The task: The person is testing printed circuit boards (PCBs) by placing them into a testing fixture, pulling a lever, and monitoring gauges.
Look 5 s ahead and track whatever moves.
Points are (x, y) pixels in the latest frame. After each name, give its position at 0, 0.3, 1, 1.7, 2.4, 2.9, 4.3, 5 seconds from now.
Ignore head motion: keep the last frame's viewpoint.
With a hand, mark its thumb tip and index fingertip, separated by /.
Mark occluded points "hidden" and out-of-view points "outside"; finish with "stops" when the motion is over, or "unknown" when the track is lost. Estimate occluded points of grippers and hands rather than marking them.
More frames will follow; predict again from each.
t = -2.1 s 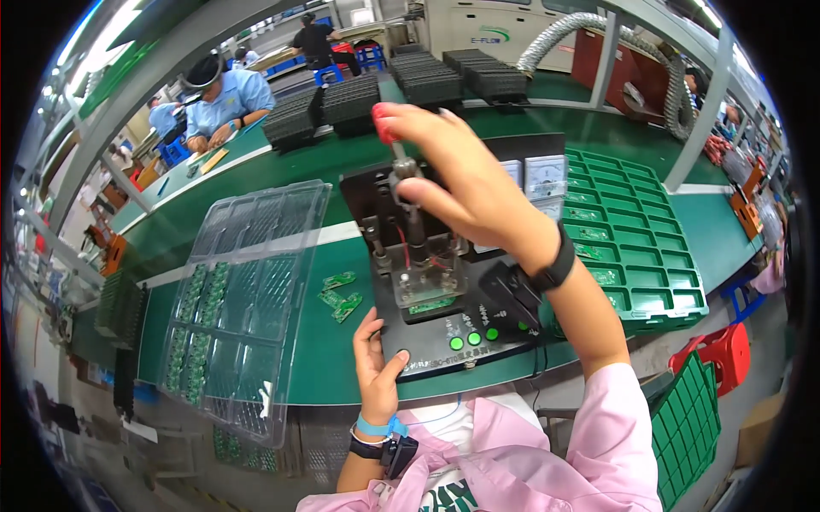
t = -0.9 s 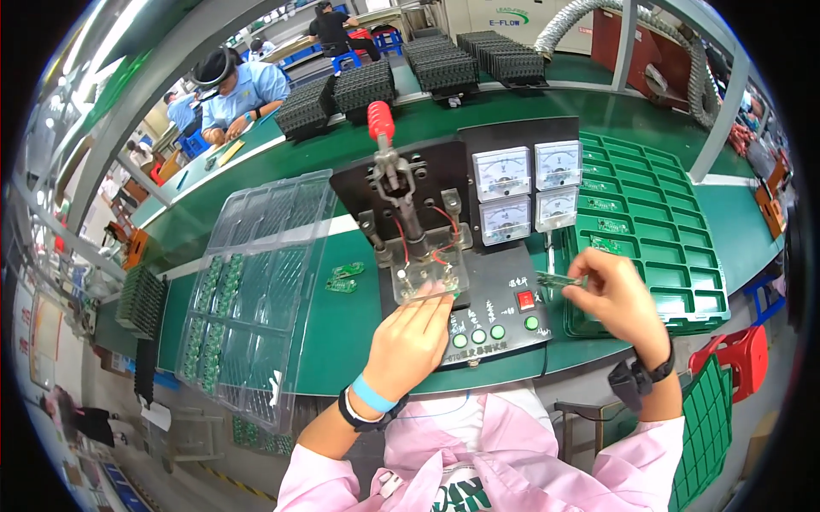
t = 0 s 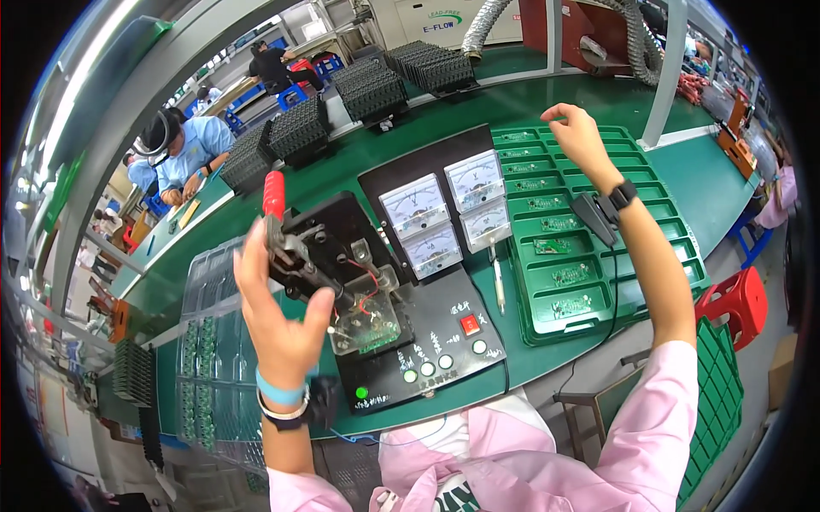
red-handled clamp lever: (273, 196) (326, 319) (348, 306) (365, 309) (287, 181) stops
small green circuit board: (378, 340) (378, 340) (378, 340) (382, 338) (386, 336) (394, 320) (675, 280) (644, 271)
small green circuit board: (295, 325) (295, 325) (295, 325) (295, 325) (304, 319) (323, 360) (380, 338) (379, 338)
left hand: (337, 290)/(263, 227) (384, 386)/(319, 334) (403, 403)/(334, 379) (405, 400)/(372, 377) (300, 314)/(297, 308) (320, 362)/(322, 352) (424, 365)/(411, 342) (362, 382)/(339, 350)
right hand: (555, 127)/(547, 118) (511, 273)/(499, 260) (447, 390)/(425, 377) (345, 362)/(310, 353) (411, 322)/(411, 309) (407, 325)/(406, 304) (682, 267)/(683, 254) (658, 275)/(661, 259)

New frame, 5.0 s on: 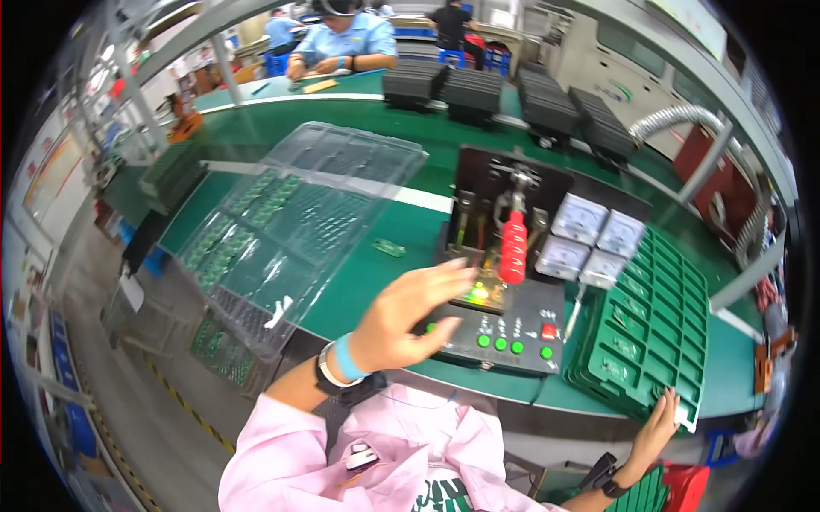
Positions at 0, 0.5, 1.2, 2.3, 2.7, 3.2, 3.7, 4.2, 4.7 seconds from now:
red-handled clamp lever: (514, 248) (514, 248) (494, 251) (527, 134) (527, 134) (527, 134) (514, 107) (519, 130) (519, 130)
small green circuit board: (482, 296) (482, 296) hidden (520, 308) (667, 359) (656, 372) (667, 368) stops
small green circuit board: (388, 247) (388, 247) hidden (479, 300) stops
left hand: (455, 322)/(471, 282) (418, 331)/(427, 310) (430, 331)/(448, 278) (449, 313)/(469, 301) (459, 337)/(481, 302) (474, 358)/(484, 299) (537, 232)/(539, 135) (424, 332)/(442, 293) (431, 332)/(451, 274)
right hand: (665, 402)/(673, 393) (495, 389)/(502, 362) (473, 305)/(468, 284) (518, 319)/(529, 307) (673, 364)/(677, 355) (666, 370)/(673, 360) (666, 373)/(671, 366) (495, 383)/(494, 360) (489, 377)/(486, 355)

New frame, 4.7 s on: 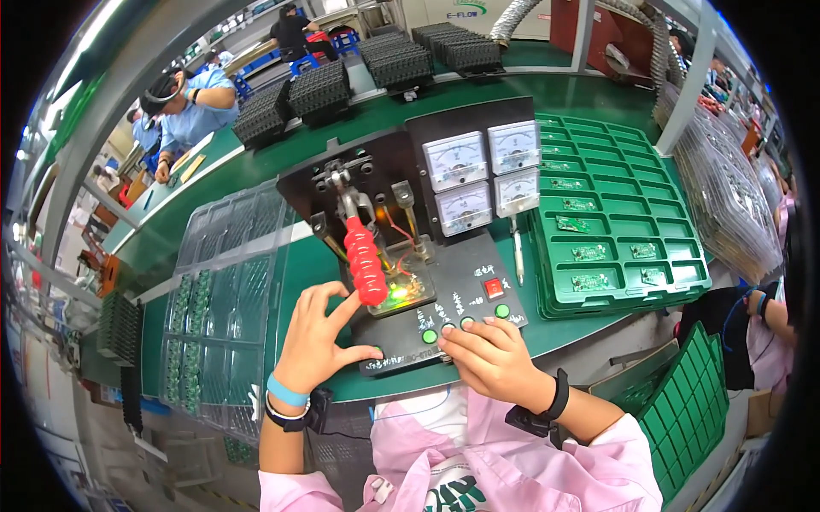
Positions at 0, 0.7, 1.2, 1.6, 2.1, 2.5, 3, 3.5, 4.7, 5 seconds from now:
small green circuit board: (404, 293) (404, 293) (399, 296) (601, 215) hidden hidden hidden hidden hidden hidden
bunch of green circuit boards: (191, 374) (191, 374) (191, 374) (191, 374) (191, 374) (191, 374) (192, 378) (197, 374) (183, 369) (331, 345)
left hand: (379, 349)/(363, 288) (405, 376)/(371, 329) (406, 367)/(375, 328) (398, 372)/(369, 334) (320, 410)/(305, 373) (110, 373)/(98, 365) (197, 410)/(195, 358) (200, 395)/(202, 354) (190, 380)/(186, 366) (316, 354)/(316, 336)
right hand: (463, 357)/(443, 342) (401, 125)/(410, 94) (416, 287)/(417, 269) (607, 224)/(609, 210) (610, 240)/(613, 233) (490, 332)/(492, 331) (482, 324)/(491, 327) (487, 323)/(488, 317) (482, 346)/(476, 340) (487, 343)/(482, 338)

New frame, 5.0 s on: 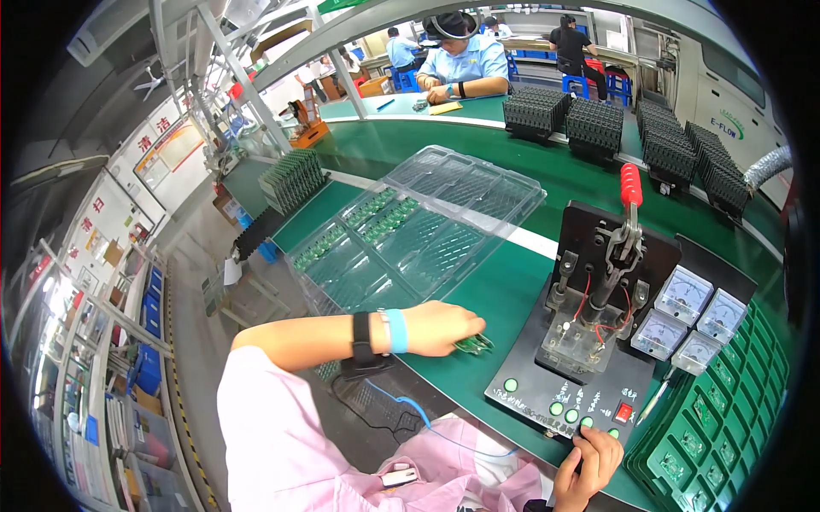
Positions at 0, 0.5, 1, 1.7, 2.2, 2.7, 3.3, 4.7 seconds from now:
bunch of green circuit boards: (473, 343) (487, 331) stops
bunch of green circuit boards: (319, 246) (319, 246) (318, 245) (323, 249) (316, 262) (303, 245) hidden (438, 357)
bunch of green circuit boards: (391, 220) (391, 220) (391, 220) (383, 235) (374, 239) (374, 236) (420, 241) (463, 345)
left hand: (453, 338)/(467, 326) (434, 342)/(462, 297) (299, 268)/(301, 252) (302, 269)/(342, 233) (303, 277)/(322, 259) (302, 260)/(303, 249) (426, 352)/(437, 342) (352, 220)/(386, 198)
right hand: (577, 444)/(578, 437) (581, 436)/(585, 431) (386, 260)/(394, 238) (376, 251)/(407, 209) (375, 246)/(382, 233) (377, 232)/(377, 225) (426, 253)/(428, 239) (525, 413)/(523, 397)

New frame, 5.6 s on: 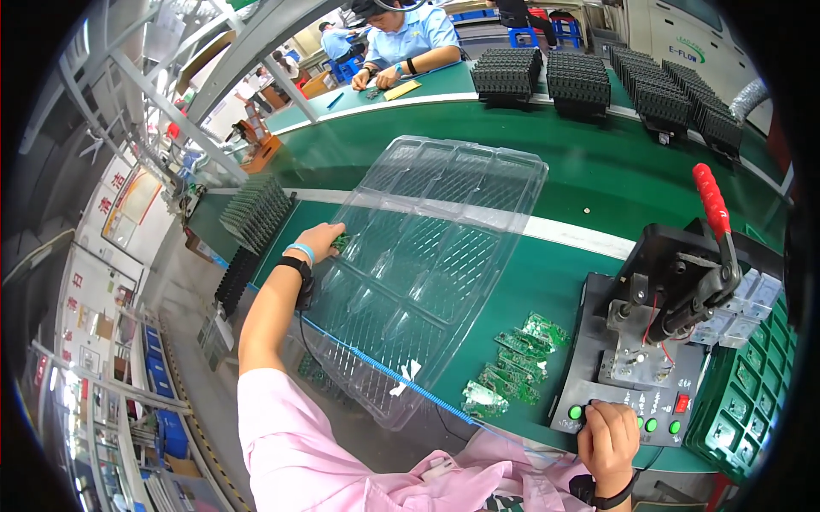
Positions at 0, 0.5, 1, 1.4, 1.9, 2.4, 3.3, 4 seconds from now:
clear plastic tray: (423, 262) (423, 262) (423, 262) (405, 269) (329, 285) outside (418, 471) hidden
bunch of green circuit boards: (340, 242) (405, 252) (521, 335) stops
left hand: (333, 255)/(341, 237) (402, 274)/(400, 248) (489, 358)/(510, 310) (376, 379)/(334, 364) (254, 432)/(247, 403) outside (395, 476)/(385, 471) (486, 409)/(493, 403)
right hand: (590, 424)/(591, 410) (587, 415)/(585, 407) (589, 413)/(586, 407) (593, 405)/(587, 402) (597, 405)/(591, 401) (600, 398)/(594, 394) (584, 416)/(580, 412) (720, 345)/(728, 327)

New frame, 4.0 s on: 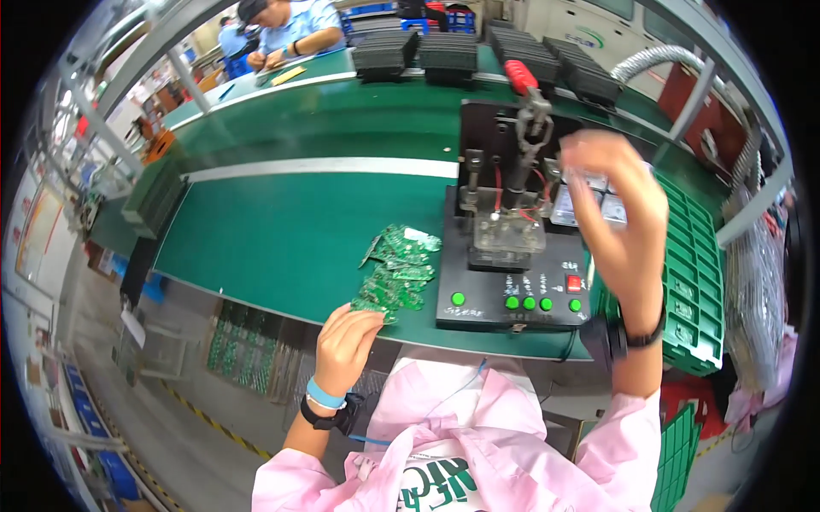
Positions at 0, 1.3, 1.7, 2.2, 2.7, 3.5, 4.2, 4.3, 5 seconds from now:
red-handled clamp lever: (520, 77) (497, 64) (517, 80) stops
small green circuit board: (369, 311) (485, 238) (494, 259) (494, 259) (494, 259) (495, 258) (588, 274) (648, 261) hidden
small green circuit board: hidden hidden hidden hidden hidden (372, 245) (443, 259) (485, 275) (498, 259)
left hand: (378, 327)/(382, 317) (492, 311)/(507, 256) (447, 311)/(451, 284) (454, 297)/(466, 250) (455, 308)/(469, 250) (363, 254)/(363, 240) (419, 259)/(430, 246) (451, 270)/(462, 259) (492, 303)/(493, 264)
right hand: (570, 179)/(568, 158) (483, 82)/(488, 68) (531, 317)/(540, 287) (514, 349)/(513, 321) (498, 316)/(491, 287) (511, 268)/(517, 255) (590, 285)/(597, 268) (650, 276)/(653, 264) (709, 263)/(719, 253)

